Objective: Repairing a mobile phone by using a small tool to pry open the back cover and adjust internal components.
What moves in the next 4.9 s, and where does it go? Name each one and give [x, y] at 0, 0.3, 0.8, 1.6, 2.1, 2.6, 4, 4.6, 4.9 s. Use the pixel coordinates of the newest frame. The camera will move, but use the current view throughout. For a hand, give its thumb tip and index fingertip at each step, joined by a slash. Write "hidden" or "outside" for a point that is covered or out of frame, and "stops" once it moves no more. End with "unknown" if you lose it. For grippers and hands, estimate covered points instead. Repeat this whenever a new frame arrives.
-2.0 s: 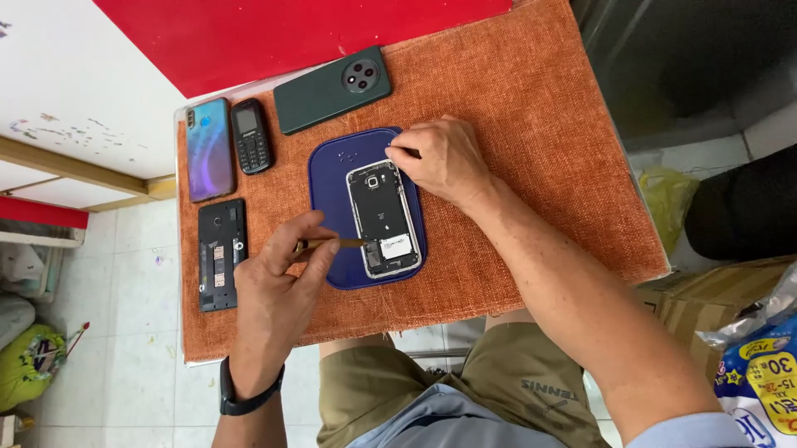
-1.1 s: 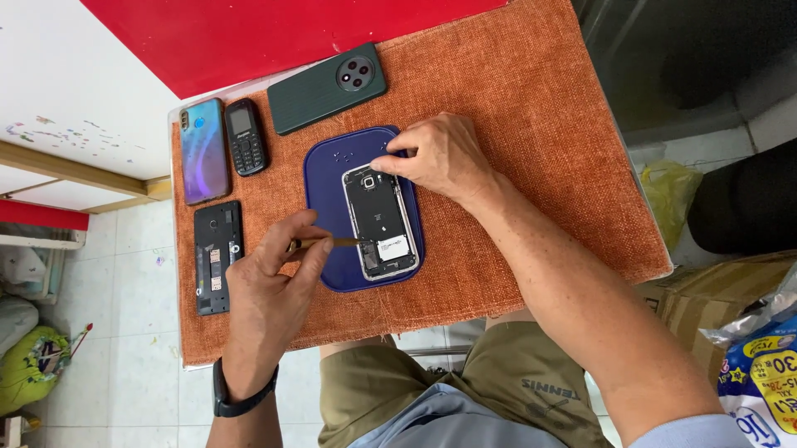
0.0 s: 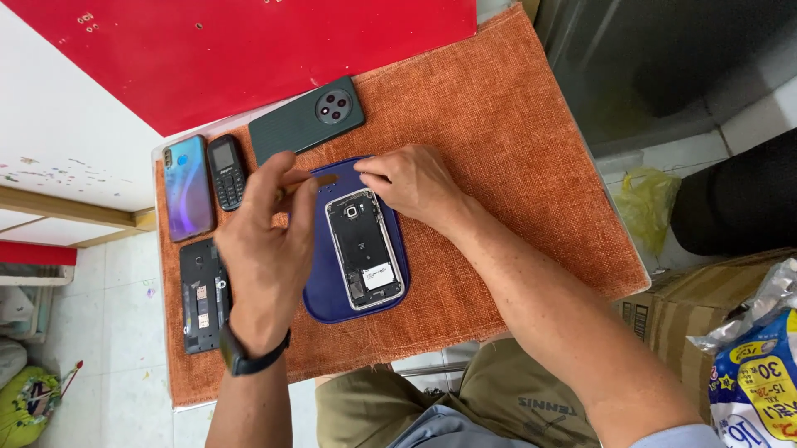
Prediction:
small brown screwdriver: [305, 185] [253, 250] [292, 305] [353, 298] [360, 298] [354, 298] [331, 309] [341, 307] [353, 299]
left hand: [306, 183]/[292, 154] [261, 245]/[221, 224] [301, 308]/[277, 287] [365, 304]/[351, 275] [370, 304]/[356, 273] [364, 302]/[354, 273] [340, 311]/[330, 281] [347, 310]/[348, 283] [350, 299]/[350, 283]
right hand: [362, 172]/[353, 167] [364, 168]/[356, 164] [379, 141]/[377, 137] [370, 150]/[376, 160] [369, 153]/[383, 170] [367, 154]/[378, 168] [361, 221]/[392, 211] stops

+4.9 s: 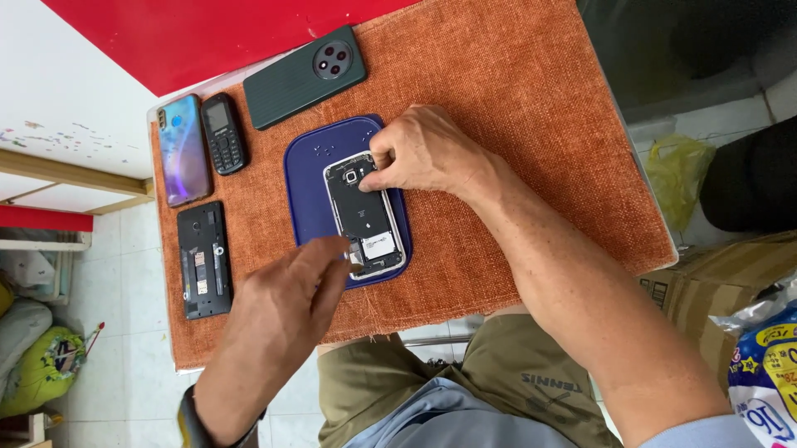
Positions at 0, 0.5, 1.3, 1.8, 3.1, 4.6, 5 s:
left hand: [345, 267]/[347, 250] [348, 273]/[358, 248] [350, 273]/[356, 240] [351, 254]/[336, 220] [347, 287]/[364, 255] [350, 272]/[328, 296] [356, 259]/[341, 266]
right hand: [363, 186]/[393, 175] [363, 187]/[391, 176] [364, 189]/[390, 178] [362, 192]/[385, 183] [365, 184]/[389, 177] [363, 173]/[393, 177] [364, 169]/[394, 173]

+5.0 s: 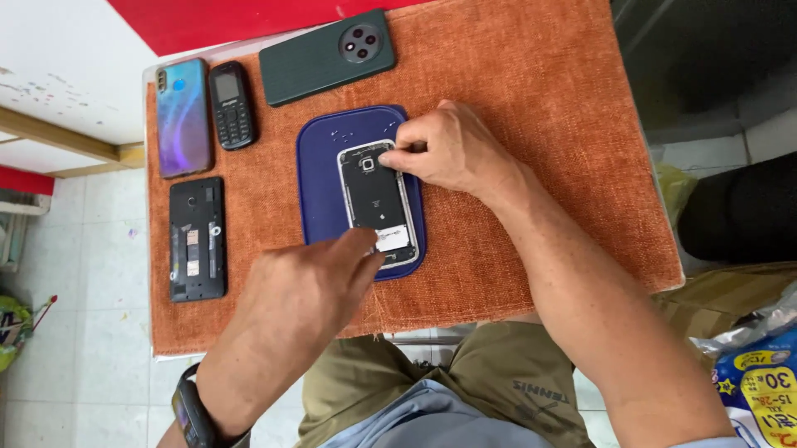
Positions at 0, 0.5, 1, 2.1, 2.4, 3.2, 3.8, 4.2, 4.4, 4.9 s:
left hand: [376, 253]/[360, 260] [374, 280]/[395, 228] [371, 268]/[383, 229] [365, 260]/[384, 224] [374, 248]/[385, 220] [375, 266]/[379, 227] [371, 271]/[389, 217] [371, 278]/[393, 234] [377, 256]/[370, 218] [367, 271]/[391, 224]
right hand: [383, 160]/[415, 168] [382, 155]/[418, 165] [432, 75]/[435, 88] [400, 114]/[413, 112] [390, 181]/[435, 165] [415, 109]/[426, 125] [423, 105]/[415, 83] [428, 97]/[424, 95] stops

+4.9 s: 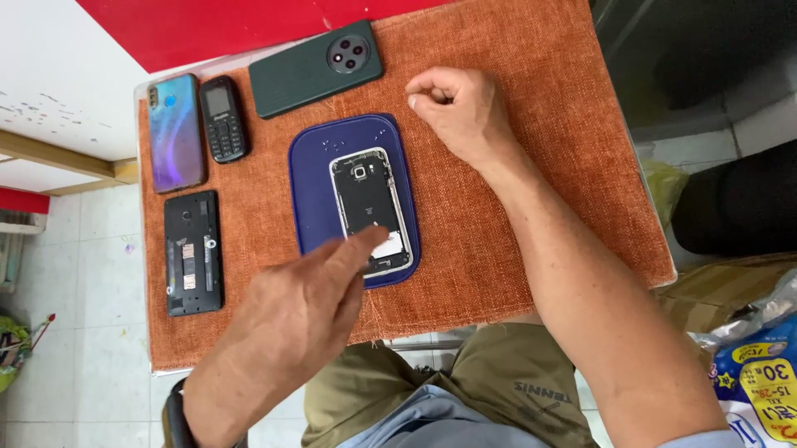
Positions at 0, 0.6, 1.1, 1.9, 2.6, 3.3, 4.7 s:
left hand: [360, 277]/[381, 230] [376, 267]/[370, 222] [364, 278]/[381, 233] [371, 263]/[372, 224] [375, 258]/[364, 231] [370, 258]/[363, 225] [355, 283]/[369, 238]
right hand: [413, 99]/[408, 98] [414, 100]/[408, 98] [413, 98]/[410, 98] [406, 104]/[405, 107] [382, 172]/[411, 163] [382, 169]/[412, 161] [379, 159]/[411, 161]

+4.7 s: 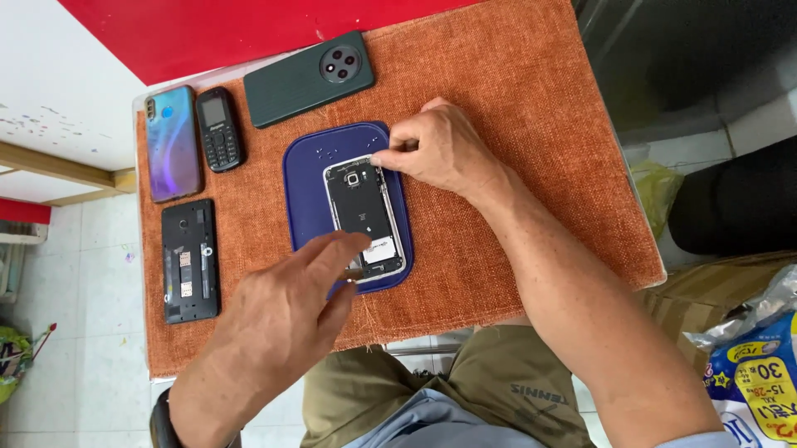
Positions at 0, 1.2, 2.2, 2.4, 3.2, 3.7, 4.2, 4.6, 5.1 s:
left hand: [348, 287]/[362, 243] [356, 282]/[360, 232] [356, 263]/[351, 244] [359, 286]/[376, 247] [362, 264]/[354, 236] [359, 289]/[384, 245] [353, 289]/[379, 240] [360, 290]/[368, 234] [360, 272]/[358, 235]
right hand: [372, 165]/[404, 166] [378, 136]/[420, 158] [383, 132]/[405, 142] [385, 130]/[405, 142] [383, 129]/[399, 140] [384, 130]/[399, 140] [374, 143]/[395, 148] [380, 134]/[396, 144] [382, 132]/[399, 144]

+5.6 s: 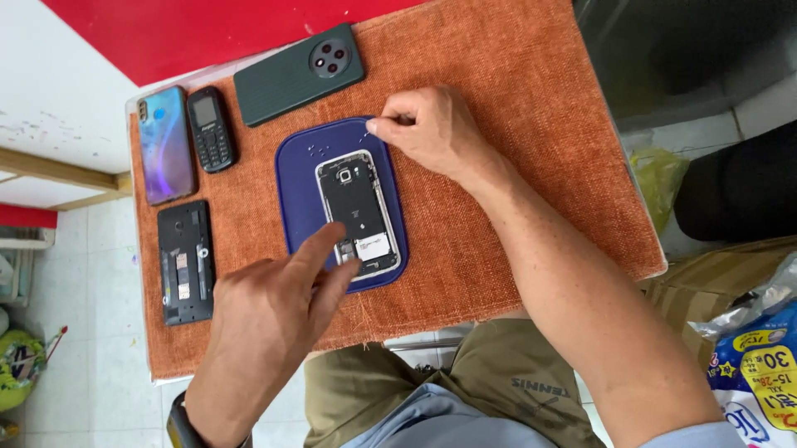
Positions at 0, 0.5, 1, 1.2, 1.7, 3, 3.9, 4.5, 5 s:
small brown screwdriver: [336, 278] [334, 280] [331, 271] [330, 268] [313, 268] hidden hidden [330, 271] hidden
left hand: [355, 268]/[338, 232] [358, 277]/[358, 236] [349, 262]/[348, 233] [352, 270]/[350, 226] [343, 260]/[332, 218] [346, 271]/[344, 229] [340, 259]/[335, 251] [363, 270]/[340, 230] [333, 266]/[335, 244]

